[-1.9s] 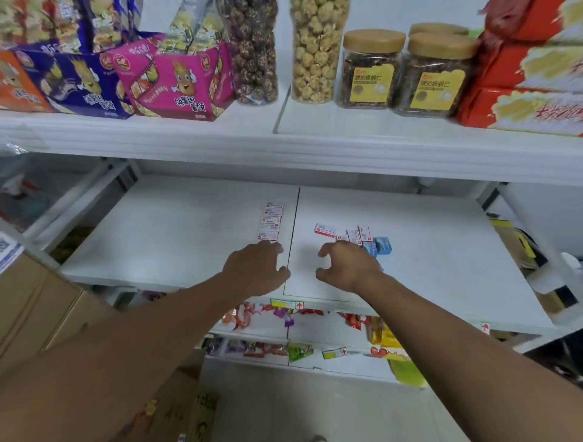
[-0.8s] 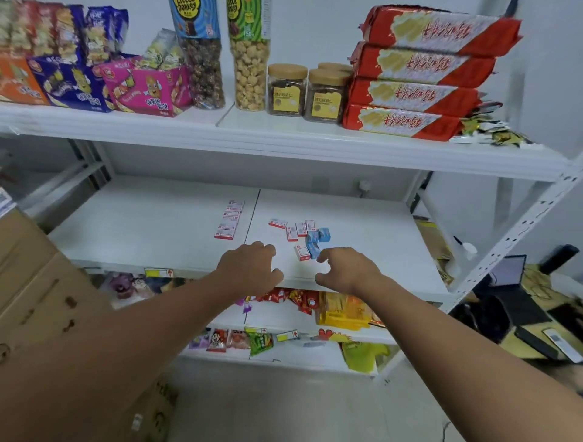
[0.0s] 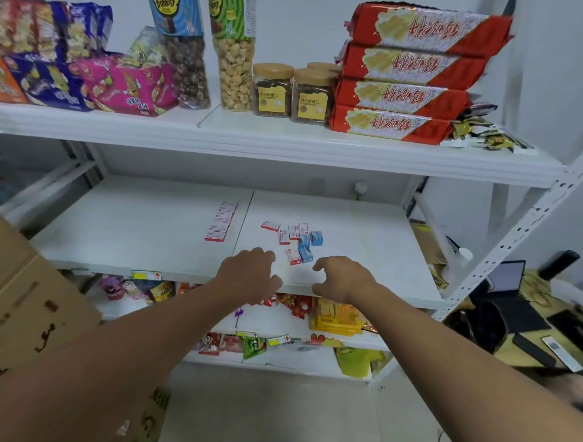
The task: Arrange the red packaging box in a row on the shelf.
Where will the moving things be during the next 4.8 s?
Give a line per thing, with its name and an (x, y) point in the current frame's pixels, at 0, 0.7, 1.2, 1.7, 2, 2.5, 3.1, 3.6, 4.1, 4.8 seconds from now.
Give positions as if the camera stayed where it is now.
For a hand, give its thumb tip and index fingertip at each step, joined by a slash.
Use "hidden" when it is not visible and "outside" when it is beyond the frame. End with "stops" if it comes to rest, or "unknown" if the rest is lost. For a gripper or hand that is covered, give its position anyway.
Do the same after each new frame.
small red and white box: (283, 237) (283, 237) (283, 237) (283, 237) (283, 237) (278, 237) (278, 236) (275, 232) (260, 236) (198, 269)
small red and white box: (303, 229) (303, 229) (303, 229) (303, 229) (303, 229) (304, 229) (305, 230) (309, 223) (286, 230) (243, 264)
left hand: (277, 274)/(272, 256) (278, 251)/(275, 239) (290, 247)/(282, 239) (290, 237)/(282, 236) (293, 239)/(280, 238) (279, 241)/(272, 231) (281, 241)/(273, 232) (277, 237)/(270, 227) (261, 239)/(256, 229) (197, 275)/(192, 263)
right hand: (312, 285)/(313, 264) (314, 260)/(314, 245) (324, 245)/(320, 234) (317, 234)/(316, 231) (315, 231)/(312, 225) (310, 229)/(297, 221) (308, 232)/(305, 227) (315, 225)/(312, 219) (292, 234)/(283, 223) (247, 268)/(241, 255)

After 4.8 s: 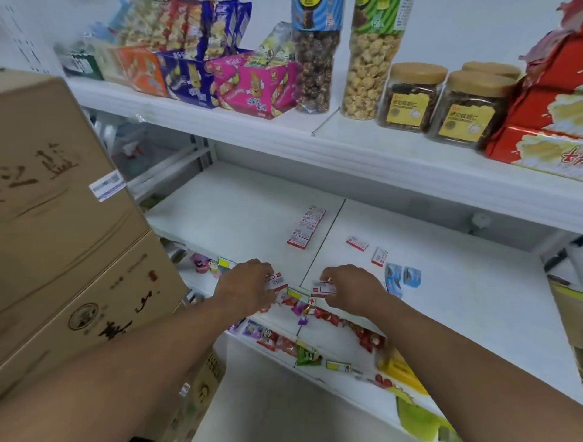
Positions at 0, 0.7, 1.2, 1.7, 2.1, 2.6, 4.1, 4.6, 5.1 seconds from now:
small red and white box: (276, 282) (269, 273) (268, 253) (268, 248) (274, 251) (284, 248) (288, 246) stops
small red and white box: (322, 289) (308, 279) (306, 260) (303, 262) (307, 266) (301, 270) (283, 261) (281, 253) (285, 252)
left hand: (275, 290)/(271, 275) (267, 282)/(265, 267) (265, 260)/(265, 249) (264, 253)/(267, 242) (270, 257)/(274, 245) (280, 249)/(286, 238) (264, 258)/(268, 253) (266, 249)/(270, 249) (273, 243)/(276, 247)
right hand: (327, 296)/(322, 278) (313, 287)/(310, 273) (309, 267)/(306, 258) (306, 268)/(306, 261) (307, 271)/(308, 265) (302, 277)/(303, 269) (284, 266)/(290, 256) (289, 256)/(290, 246) (300, 248)/(298, 249)

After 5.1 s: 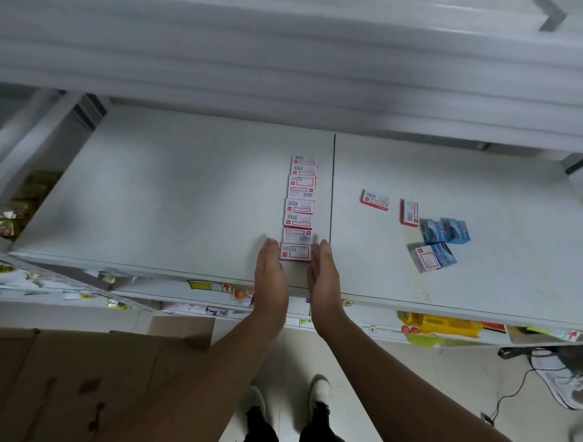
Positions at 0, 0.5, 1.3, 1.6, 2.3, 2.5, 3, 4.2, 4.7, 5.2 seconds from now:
small red and white box: (297, 237) (298, 229) (298, 222) stops
small red and white box: (296, 252) (298, 243) (295, 235) stops
left hand: (273, 244)/(274, 241) (279, 230)/(285, 224) (276, 226)/(278, 226) (288, 227)/(277, 219) (347, 258)/(326, 236) (352, 275)/(329, 250) (372, 332)/(352, 294) (508, 363)/(466, 320) (495, 333)/(466, 300) (514, 321)/(478, 289)
right hand: (323, 245)/(311, 240) (322, 230)/(306, 228) (318, 230)/(315, 227) (328, 239)/(335, 222) (381, 256)/(379, 230) (385, 275)/(385, 244) (411, 330)/(414, 289) (553, 365)/(530, 322) (538, 338)/(522, 297) (554, 321)/(534, 289)

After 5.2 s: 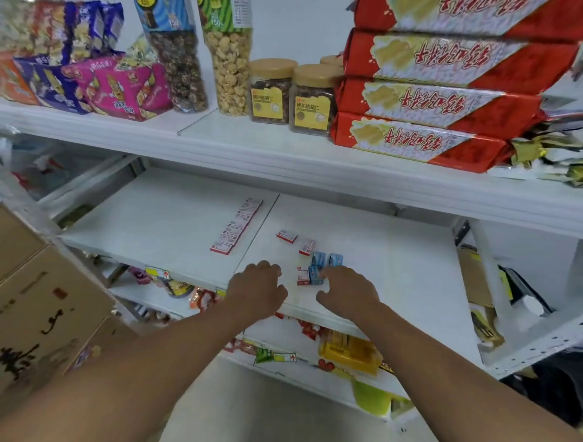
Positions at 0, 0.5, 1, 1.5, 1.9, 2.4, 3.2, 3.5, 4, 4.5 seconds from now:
small red and white box: (287, 236) (287, 236) (287, 236) (287, 236) (292, 238) (285, 240) (269, 245) (246, 260) (185, 308) (167, 310)
small red and white box: (307, 247) (307, 247) (307, 247) (307, 247) (305, 249) (303, 244) (299, 243) (283, 254) (244, 294) (230, 293)
left hand: (283, 282)/(278, 267) (296, 285)/(288, 273) (283, 265)/(280, 256) (275, 249)/(281, 232) (281, 243)/(290, 227) (280, 240)/(280, 234) (267, 250)/(264, 244) (243, 268)/(241, 256) (181, 319)/(178, 306) (160, 322)/(164, 311)
right hand: (317, 291)/(319, 276) (326, 279)/(328, 265) (315, 259)/(308, 245) (320, 245)/(305, 235) (311, 253)/(298, 247) (308, 246)/(302, 239) (302, 245)/(295, 235) (286, 258)/(279, 247) (244, 300)/(235, 284) (229, 302)/(222, 284)

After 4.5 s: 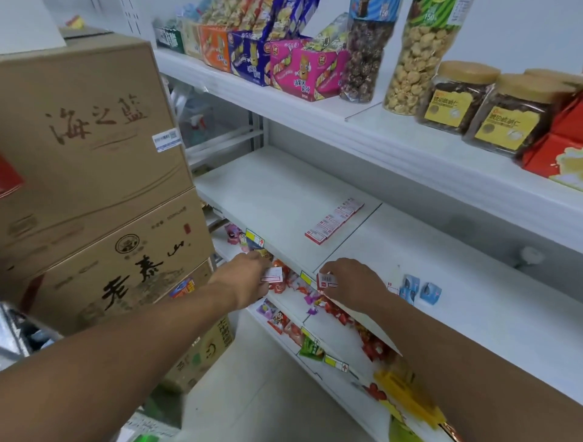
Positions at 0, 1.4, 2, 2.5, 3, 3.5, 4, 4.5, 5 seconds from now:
small red and white box: (272, 274) (289, 235) (299, 238) (308, 241) (305, 244) (305, 242) (305, 242) (305, 242) (309, 238)
small red and white box: (326, 281) (313, 255) (325, 253) (321, 260) (311, 257) (294, 249) (294, 245) (296, 247) (302, 242)
left hand: (265, 281)/(269, 274) (283, 236)/(293, 228) (296, 238)/(304, 231) (304, 242)/(314, 232) (296, 245)/(306, 235) (272, 244)/(278, 242) (273, 253)/(278, 246) (287, 231)/(294, 233) (295, 222)/(303, 226)
right hand: (325, 289)/(322, 270) (313, 262)/(313, 254) (324, 257)/(325, 248) (318, 265)/(321, 258) (308, 259)/(311, 255) (292, 251)/(299, 247) (295, 249)/(300, 255) (309, 239)/(316, 238) (317, 231)/(320, 234)

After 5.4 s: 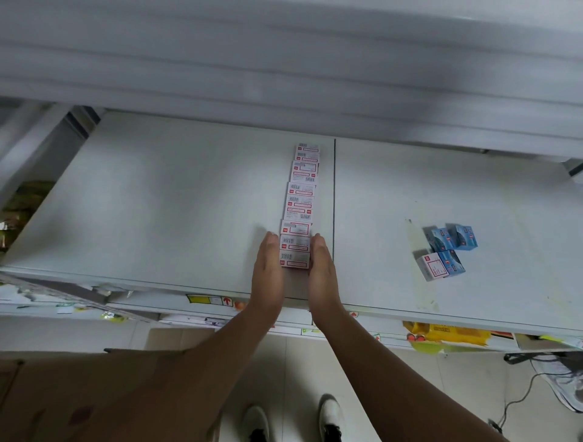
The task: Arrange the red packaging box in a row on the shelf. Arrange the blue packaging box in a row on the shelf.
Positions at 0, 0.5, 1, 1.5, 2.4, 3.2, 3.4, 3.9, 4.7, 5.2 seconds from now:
small red and white box: (298, 215) (299, 197) (300, 201) hidden hidden hidden hidden hidden hidden hidden
small red and white box: (296, 229) (298, 209) (298, 212) hidden hidden hidden hidden hidden hidden hidden
small red and white box: (295, 243) (299, 223) (294, 227) stops
small red and white box: (294, 260) (299, 238) (294, 240) stops
small red and white box: (435, 265) (435, 265) (435, 265) (435, 265) (435, 265) (435, 265) (435, 265) (435, 265) (425, 279) (390, 279)
small blue box: (452, 262) (452, 262) (452, 262) (452, 262) (452, 262) (452, 262) (452, 262) (452, 262) (449, 260) (438, 258)
left hand: (274, 237)/(287, 234) (280, 213)/(284, 208) (289, 242)/(279, 220) (322, 256)/(307, 223) (450, 361)/(433, 304) (500, 345)/(470, 301) (495, 336)/(465, 295) (444, 290)/(445, 255) (425, 284)/(424, 266) (396, 286)/(390, 257)
right hand: (319, 239)/(305, 232) (318, 216)/(302, 212) (315, 250)/(323, 230) (357, 262)/(355, 232) (505, 383)/(499, 327) (564, 351)/(543, 302) (548, 337)/(527, 292) (502, 309)/(491, 277) (462, 268)/(466, 262) (450, 269)/(452, 245)

